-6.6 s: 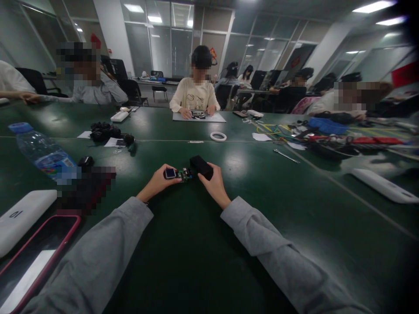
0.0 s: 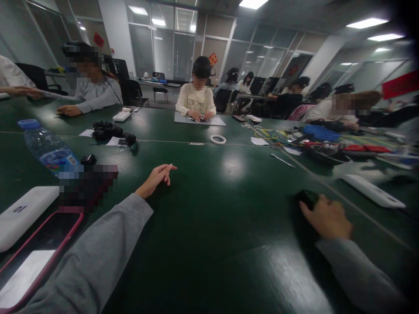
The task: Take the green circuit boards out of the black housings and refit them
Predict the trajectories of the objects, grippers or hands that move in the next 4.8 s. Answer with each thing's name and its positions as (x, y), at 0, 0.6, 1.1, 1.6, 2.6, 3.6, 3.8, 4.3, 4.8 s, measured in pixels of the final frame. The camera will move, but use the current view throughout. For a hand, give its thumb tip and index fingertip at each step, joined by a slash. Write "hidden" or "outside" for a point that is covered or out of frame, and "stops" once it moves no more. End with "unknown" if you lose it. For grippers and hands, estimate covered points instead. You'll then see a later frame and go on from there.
left hand: (172, 165)/(176, 168) (178, 173)/(178, 166) (179, 173)/(179, 165) (182, 174)/(180, 166) (180, 173)/(179, 165) (180, 174)/(179, 164) (180, 175)/(179, 164) (179, 177)/(178, 164) (180, 180)/(180, 163)

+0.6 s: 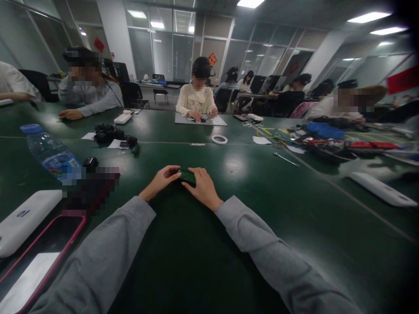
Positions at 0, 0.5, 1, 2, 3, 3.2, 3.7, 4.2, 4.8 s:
right hand: (184, 183)/(187, 170) (191, 185)/(195, 172) (194, 184)/(196, 170) (198, 175)/(198, 170) (196, 177)/(198, 168) (197, 178)/(197, 169) (196, 180)/(198, 166) (198, 183)/(197, 171) (191, 189)/(193, 172)

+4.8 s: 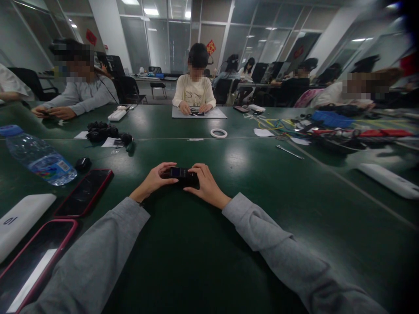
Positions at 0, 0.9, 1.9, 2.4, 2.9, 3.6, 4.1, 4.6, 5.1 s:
left hand: (177, 181)/(176, 165) (176, 181)/(176, 166) (173, 169)/(177, 168) (172, 167)/(177, 167) (172, 168)/(177, 168) (174, 169)/(177, 170) (174, 169)/(177, 169) (176, 172)/(176, 166) (177, 173)/(176, 168)
right hand: (186, 189)/(188, 171) (189, 183)/(192, 166) (189, 185)/(190, 171) (189, 185)/(190, 173) (189, 185)/(189, 173) (188, 183)/(191, 167) (191, 178)/(192, 169) (197, 169)/(198, 165) (197, 170)/(198, 164)

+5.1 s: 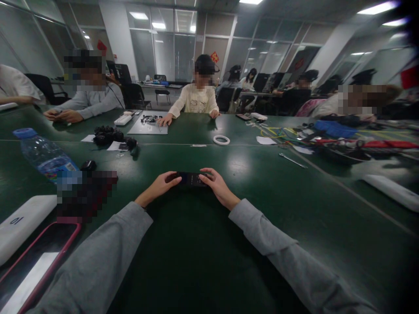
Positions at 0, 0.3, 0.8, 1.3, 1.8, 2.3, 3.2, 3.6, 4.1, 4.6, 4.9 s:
right hand: (201, 176)/(202, 170) (202, 176)/(202, 170) (200, 179)/(201, 170) (195, 187)/(196, 173) (191, 191)/(192, 178) (192, 188)/(195, 171) (193, 189)/(195, 173) (194, 189)/(195, 175) (195, 189)/(195, 177) (197, 180)/(197, 172) (198, 181)/(196, 174)

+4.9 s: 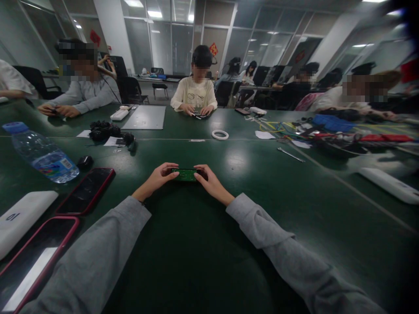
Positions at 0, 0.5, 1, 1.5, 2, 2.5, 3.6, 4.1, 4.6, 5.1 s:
black plastic housing: (187, 174) (187, 173) (187, 171) (185, 174) (181, 177) (201, 162) (195, 166) (195, 167) stops
left hand: (178, 174)/(178, 166) (178, 174)/(178, 166) (178, 176)/(177, 164) (174, 167)/(175, 161) (169, 163)/(176, 163) (162, 158)/(174, 161) (179, 179)/(176, 163) stops
right hand: (196, 175)/(195, 168) (196, 175)/(194, 169) (195, 178)/(197, 164) (195, 184)/(190, 170) (188, 188)/(187, 173) (205, 168)/(207, 158) (203, 169)/(202, 164) (200, 172)/(200, 165) (202, 169)/(203, 164) (203, 167)/(206, 164)

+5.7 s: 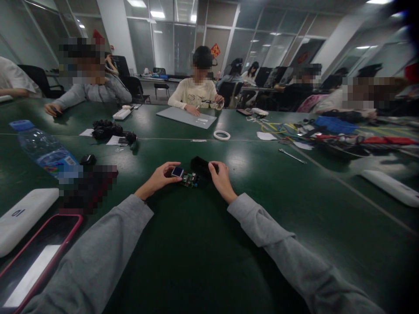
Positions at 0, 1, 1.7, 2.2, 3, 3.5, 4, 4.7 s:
left hand: (180, 180)/(180, 164) (181, 180)/(180, 164) (181, 180)/(182, 166) (177, 169)/(182, 170) (173, 164)/(180, 168) stops
right hand: (211, 164)/(210, 164) (200, 173)/(201, 164) (186, 189)/(186, 173) (187, 189)/(184, 176) (188, 187)/(184, 177) (187, 186)/(186, 176) (205, 175)/(205, 165) (200, 175)/(204, 162)

